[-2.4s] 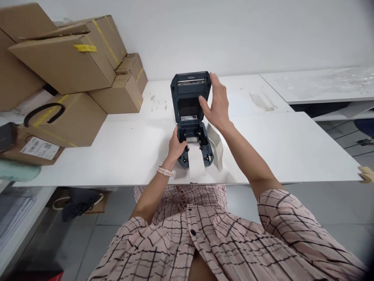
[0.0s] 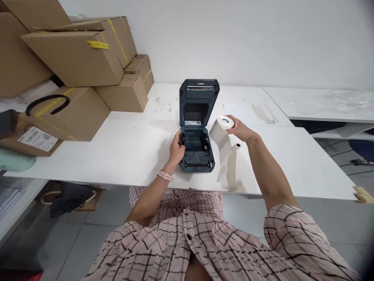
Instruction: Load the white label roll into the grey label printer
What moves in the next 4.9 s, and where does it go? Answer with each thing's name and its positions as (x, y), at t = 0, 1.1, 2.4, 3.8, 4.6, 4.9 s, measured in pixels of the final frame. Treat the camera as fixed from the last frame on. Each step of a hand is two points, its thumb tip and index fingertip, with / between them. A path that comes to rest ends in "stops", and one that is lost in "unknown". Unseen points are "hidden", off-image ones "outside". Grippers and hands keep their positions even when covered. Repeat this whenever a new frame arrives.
grey label printer with hinged lid: (197, 126) (197, 126) (197, 134) (196, 146) stops
large white label roll: (223, 126) (193, 142) stops
left hand: (183, 147)/(181, 130) (184, 146)/(179, 130) (185, 163)/(174, 149) (200, 178)/(195, 182) (180, 155)/(178, 145) (179, 159)/(176, 148)
right hand: (220, 133)/(218, 121) (195, 169)/(190, 159) (231, 99)/(209, 96) (208, 153)/(213, 140) (221, 156)/(218, 144) (218, 159)/(214, 147)

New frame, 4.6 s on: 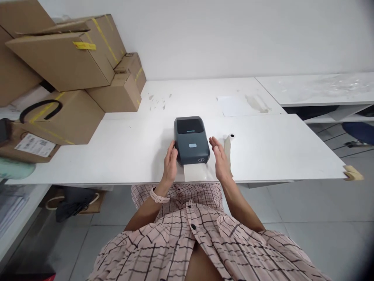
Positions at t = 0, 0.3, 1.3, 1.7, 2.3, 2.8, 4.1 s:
grey label printer with hinged lid: (191, 140) (192, 140) (190, 120) stops
small narrow paper roll: (230, 138) (230, 138) (230, 138) (230, 138) (230, 138) (230, 138) (187, 139)
large white label roll: (190, 136) (190, 136) (190, 136) (188, 136) (218, 120) (211, 126) (211, 126)
left hand: (176, 149)/(174, 140) (175, 154)/(173, 144) (178, 141)/(173, 132) (178, 142)/(179, 140) (178, 142)/(180, 141) (177, 142)/(180, 140) (181, 140)/(181, 136)
right hand: (215, 147)/(212, 137) (212, 150)/(209, 140) (193, 101)/(202, 76) (189, 144)/(176, 124) (219, 126)/(214, 110) (226, 128)/(223, 116) (191, 155)/(186, 152)

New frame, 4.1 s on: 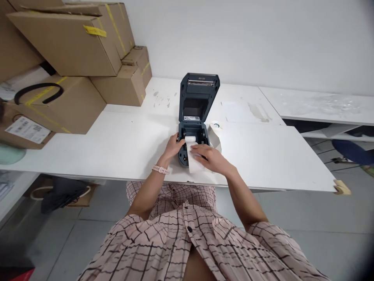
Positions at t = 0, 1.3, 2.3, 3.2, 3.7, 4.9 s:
grey label printer with hinged lid: (195, 121) (196, 121) (196, 140) (198, 141) (197, 130) (195, 121)
left hand: (184, 139)/(184, 135) (193, 163)/(179, 145) (187, 159)/(174, 148) (172, 157)/(174, 161) (188, 138)/(181, 128) (183, 142)/(179, 124)
right hand: (194, 156)/(188, 153) (222, 73)/(211, 70) (208, 151)/(200, 143) (211, 151)/(206, 141) (228, 119)/(228, 102) (195, 145)/(184, 140)

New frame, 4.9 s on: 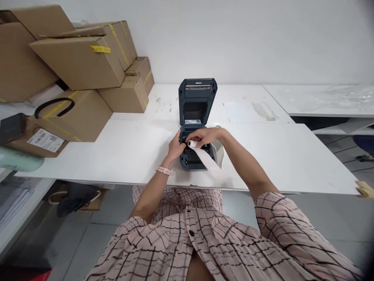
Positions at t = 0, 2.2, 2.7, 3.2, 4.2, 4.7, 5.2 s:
grey label printer with hinged lid: (196, 124) (197, 124) (196, 124) (196, 124) (196, 143) stops
small narrow paper roll: (193, 144) hidden (239, 147) stops
large white label roll: (217, 131) (194, 140) (195, 139) (195, 139) hidden hidden hidden
left hand: (185, 145)/(181, 128) (186, 143)/(181, 129) (186, 142)/(181, 129) (194, 158)/(178, 144) (189, 152)/(175, 144) (186, 164)/(178, 157) (198, 175)/(193, 182)
right hand: (196, 148)/(186, 143) (194, 148)/(190, 136) (191, 170)/(189, 156) (226, 97)/(223, 86) (207, 153)/(216, 140) (207, 156)/(215, 144) (205, 156)/(217, 138)

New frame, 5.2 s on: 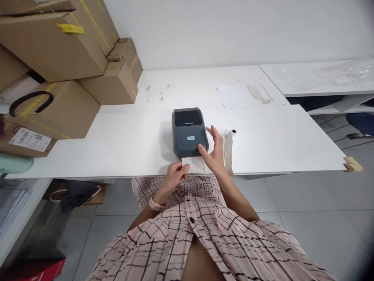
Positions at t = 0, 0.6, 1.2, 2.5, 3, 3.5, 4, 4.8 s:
grey label printer with hinged lid: (189, 133) (190, 133) (190, 132) (188, 112) stops
small narrow paper roll: (233, 133) (233, 133) (233, 133) (233, 133) (233, 133) (233, 133) (190, 129) (186, 132)
large white label roll: hidden hidden hidden (186, 128) (214, 111) (212, 116) stops
left hand: (192, 164)/(187, 171) (178, 146)/(171, 136) (172, 149)/(170, 138) (176, 135)/(177, 129) (176, 135)/(177, 127) (176, 135)/(178, 127) (176, 135)/(178, 127) (181, 131)/(177, 124)
right hand: (198, 144)/(210, 125) (210, 142)/(213, 130) (211, 146)/(210, 136) (187, 138)/(174, 116) (211, 115)/(213, 98) (235, 127)/(232, 116) (189, 135)/(182, 128) (190, 156)/(182, 150)

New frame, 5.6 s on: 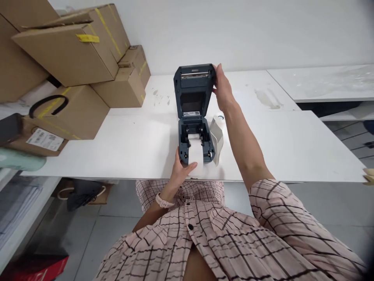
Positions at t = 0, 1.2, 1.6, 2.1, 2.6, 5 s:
grey label printer with hinged lid: (195, 116) (196, 136) (196, 135) (197, 132) (197, 127) hidden
left hand: (197, 161)/(180, 144) (194, 165)/(191, 173) (199, 168)/(192, 178) (173, 143)/(174, 141) (187, 136)/(181, 124) unknown
right hand: (218, 72)/(210, 62) (210, 149)/(199, 143) (198, 150)/(196, 143) (224, 133)/(220, 114) (208, 90)/(219, 64) (244, 130)/(243, 119)

